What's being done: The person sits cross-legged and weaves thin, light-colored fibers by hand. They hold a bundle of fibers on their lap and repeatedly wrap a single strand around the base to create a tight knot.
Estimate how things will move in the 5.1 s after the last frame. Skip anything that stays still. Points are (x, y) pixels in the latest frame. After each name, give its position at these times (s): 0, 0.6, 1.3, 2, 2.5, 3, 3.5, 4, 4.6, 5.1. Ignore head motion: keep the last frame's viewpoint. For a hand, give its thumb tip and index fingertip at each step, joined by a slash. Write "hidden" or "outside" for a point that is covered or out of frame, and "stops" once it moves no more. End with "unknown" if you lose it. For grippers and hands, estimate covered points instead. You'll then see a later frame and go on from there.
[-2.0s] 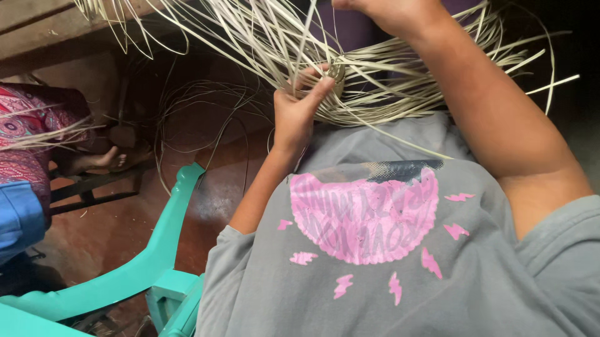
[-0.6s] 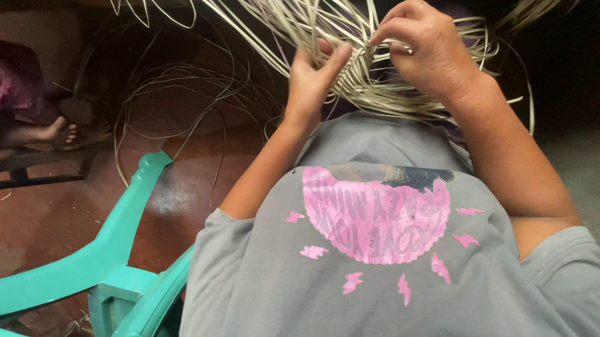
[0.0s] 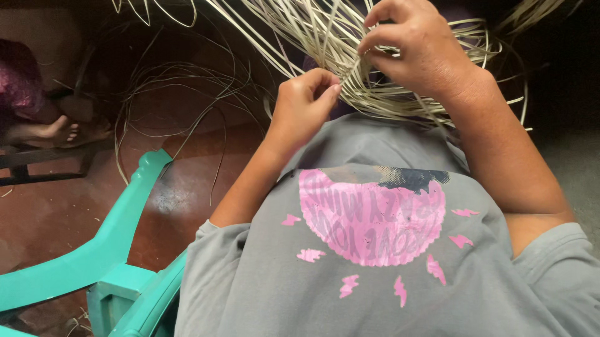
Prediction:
partly woven bundle of pale fibers: (356, 62) (368, 53) (365, 54) (361, 62) (363, 63) (367, 65) (364, 76) (367, 79) (366, 83) (370, 90)
left hand: (337, 87)/(336, 92) (351, 35)/(358, 46) unknown
right hand: (368, 51)/(364, 53) (370, 42)/(368, 48) (369, 37)/(368, 47) (362, 60)/(358, 64) (356, 69)/(356, 68) (372, 16)/(368, 16) (371, 64)/(349, 36) (372, 76)/(367, 74) (383, 82)/(374, 86) (390, 93)/(391, 98)

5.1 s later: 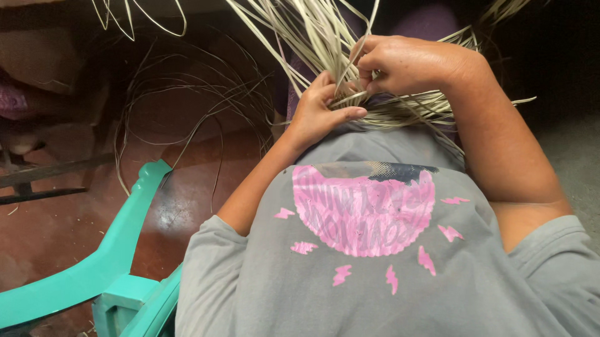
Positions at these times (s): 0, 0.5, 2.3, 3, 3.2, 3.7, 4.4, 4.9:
partly woven bundle of pale fibers: (352, 86) (353, 87) (374, 79) (371, 81) (371, 81) (370, 73) (356, 63) (349, 41)
left hand: (363, 110)/(359, 90) (337, 98)/(336, 95) (350, 108)/(350, 104) (354, 107)/(353, 110) (354, 108)/(354, 111) (347, 96)/(349, 97) (320, 87)/(320, 92) (323, 76)/(324, 76)
right hand: (372, 88)/(374, 93) (370, 85)/(367, 85) (382, 52)/(375, 33) (368, 83)/(349, 63) (377, 32)/(368, 25) (384, 57)/(398, 55) (357, 129)/(373, 29) (394, 71)/outside

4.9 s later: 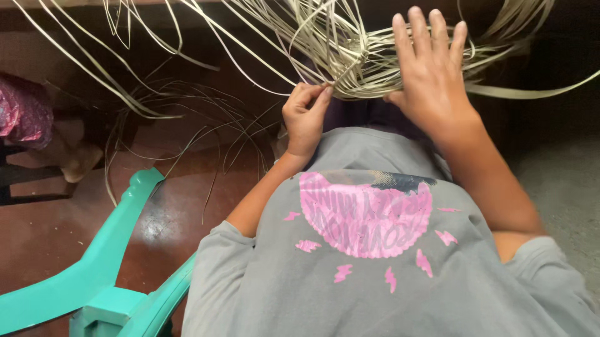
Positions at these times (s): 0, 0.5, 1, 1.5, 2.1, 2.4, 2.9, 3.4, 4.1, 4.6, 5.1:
partly woven bundle of pale fibers: (354, 60) (361, 56) (359, 60) (363, 58) (365, 57) (369, 52) (367, 50) (369, 53) (374, 63) (376, 60) (378, 60)
left hand: (329, 89)/(330, 90) (338, 93)/(344, 86) (341, 86)/(342, 82) (347, 88)/(346, 87) (352, 86)/(351, 84) (349, 79)/(349, 77) (346, 75)/(343, 70) (355, 85)/(357, 83) (362, 88)/(365, 87) (363, 86)/(366, 80) (362, 87)/(364, 81)
right hand: (393, 89)/(397, 19) (352, 79)/(345, 77) (356, 76)/(350, 77) (357, 72)/(354, 69) (369, 79)/(373, 56) (384, 82)/(385, 66) (382, 115)/(372, 109) (358, 74)/(355, 71) (368, 110)/(367, 106) (377, 94)/(376, 90) (371, 87)/(372, 91)

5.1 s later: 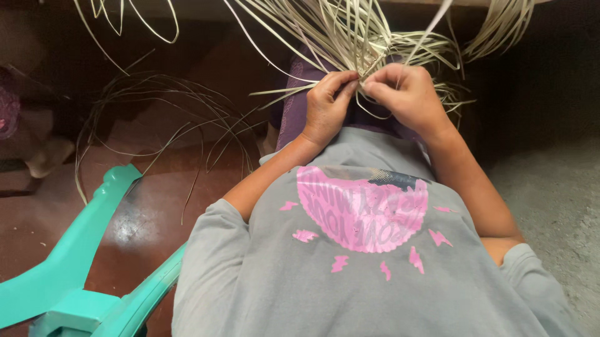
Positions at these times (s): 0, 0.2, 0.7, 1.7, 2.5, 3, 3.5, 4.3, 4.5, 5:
partly woven bundle of pale fibers: (373, 56) (372, 54) (367, 53) (374, 59) (370, 64) (363, 64) (364, 62) (366, 63) stops
left hand: (356, 83)/(358, 77) (360, 84)/(357, 83) (354, 85)/(348, 83) (354, 78)/(351, 71) (357, 86)/(360, 76) (358, 85)/(351, 88) (356, 85)/(352, 84) (355, 81)/(358, 77) stops
right hand: (366, 83)/(366, 87) (355, 76)/(353, 77) (351, 75)/(354, 72) (372, 88)/(376, 79) (362, 97)/(363, 100) (356, 94)/(351, 86) (351, 85)/(351, 82) (373, 85)/(369, 86) (366, 94)/(375, 93) (365, 97)/(371, 99)

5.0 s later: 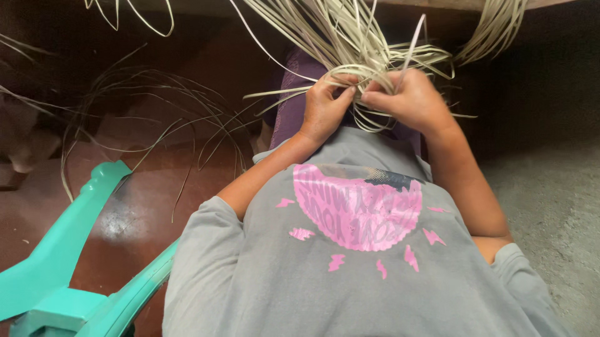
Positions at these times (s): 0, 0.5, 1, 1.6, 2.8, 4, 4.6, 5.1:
left hand: (354, 88)/(357, 80) (355, 94)/(352, 92) (356, 95)/(348, 98) (357, 87)/(353, 86) (356, 89)/(356, 88) (353, 84)/(351, 79) stops
right hand: (362, 98)/(368, 100) (346, 80)/(346, 84) (357, 92)/(357, 86) (354, 117)/(365, 105) (360, 72)/(359, 76) (359, 71)/(361, 71) (359, 103)/(370, 98) (368, 89)/(382, 77)

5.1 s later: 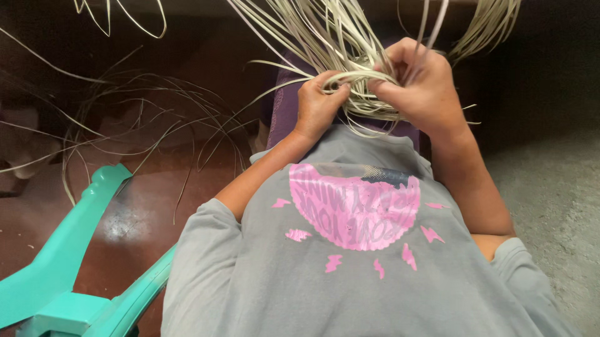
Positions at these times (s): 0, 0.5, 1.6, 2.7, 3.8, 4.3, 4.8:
left hand: (348, 89)/(348, 79) (348, 91)/(351, 79) (348, 90)/(345, 89) (351, 87)/(349, 76) (355, 95)/(350, 91) (350, 97)/(341, 97) (353, 96)/(344, 96)
right hand: (362, 90)/(375, 78) (354, 95)/(373, 97) (345, 77)/(342, 66) (361, 93)/(375, 84) (347, 80)/(345, 81) (345, 87)/(339, 81) (362, 78)/(364, 77)

